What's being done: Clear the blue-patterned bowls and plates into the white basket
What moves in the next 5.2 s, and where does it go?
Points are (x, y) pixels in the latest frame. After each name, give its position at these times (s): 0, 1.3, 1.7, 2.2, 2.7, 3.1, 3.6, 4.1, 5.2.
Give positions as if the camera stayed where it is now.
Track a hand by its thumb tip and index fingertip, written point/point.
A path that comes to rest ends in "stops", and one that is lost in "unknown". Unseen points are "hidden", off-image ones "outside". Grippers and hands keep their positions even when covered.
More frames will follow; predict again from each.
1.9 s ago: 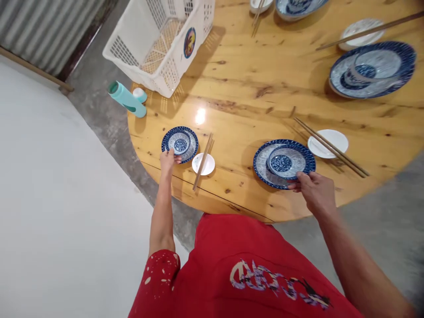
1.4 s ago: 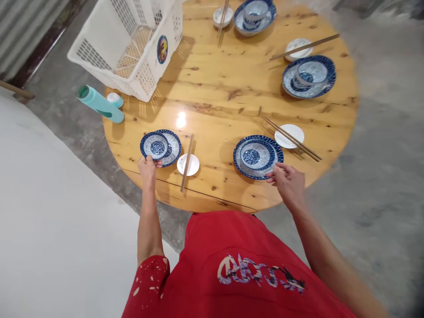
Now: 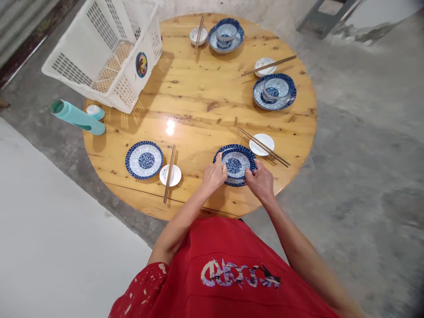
blue-patterned bowl: (235, 164) hidden (235, 166) (234, 166) (236, 167) (261, 189) (268, 202) (300, 213) (298, 205)
blue-patterned bowl: (237, 166) hidden (234, 169) (233, 170) (234, 171) (259, 193) hidden hidden hidden
blue-patterned plate: (144, 160) (144, 160) (144, 160) (144, 160) (146, 164) (140, 160) (184, 158) (236, 164) (237, 163)
left hand: (224, 165)/(220, 153) (218, 182)/(213, 173) (189, 198)/(191, 192) (140, 187)/(144, 187) (140, 175)/(143, 179) (134, 174)/(136, 176) (169, 173)/(171, 179) (218, 172)/(221, 177) (219, 171)/(219, 182)

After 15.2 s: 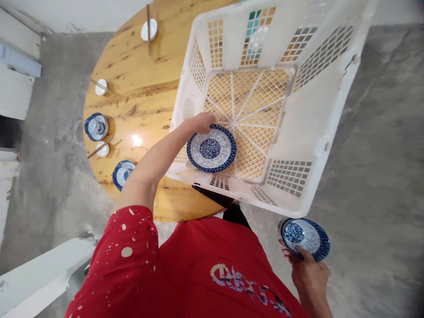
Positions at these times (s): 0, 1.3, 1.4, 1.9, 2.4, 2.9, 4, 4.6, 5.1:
blue-patterned bowl: (304, 238) (283, 66) (251, 71) (227, 76) (226, 75) (227, 74) (221, 81) stops
left hand: (206, 131)/(213, 129) (125, 203)/(129, 196) (131, 218)/(136, 213) (159, 230)/(161, 226) (161, 224)/(164, 221) (162, 225)/(166, 223) (158, 231)/(164, 226) (157, 214)/(165, 209) (159, 220)/(167, 217)
right hand: (292, 246)/(295, 247) (287, 88)/(284, 85) (257, 89)/(252, 87) (231, 86)/(229, 86) (230, 83)/(228, 85) (231, 83)/(227, 86) (232, 101)/(230, 106) (228, 181)/(235, 164) (211, 234)/(220, 223)

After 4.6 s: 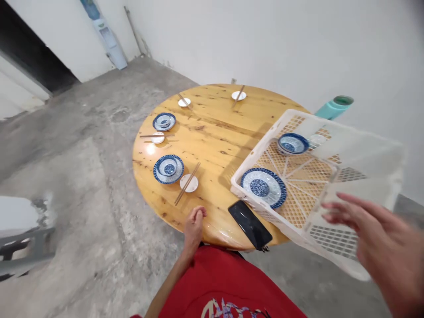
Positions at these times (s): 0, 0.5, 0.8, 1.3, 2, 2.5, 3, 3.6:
blue-patterned bowl: (164, 121) (164, 121) (164, 121) (164, 121) (164, 121) (164, 121) (167, 118) (168, 156)
left hand: (201, 210)/(205, 211) (193, 219)/(198, 221) (183, 227)/(188, 227) (153, 211)/(159, 212) (125, 183)/(131, 185) (139, 135)/(143, 139) (161, 120)/(164, 121) (167, 151)/(166, 155)
right hand: (335, 204)/(331, 197) (258, 257)/(257, 255) (248, 230)/(246, 228) (205, 226)/(210, 225) (162, 187)/(170, 187) (172, 174)/(172, 175) (171, 168)/(170, 169) (173, 172)/(171, 173)

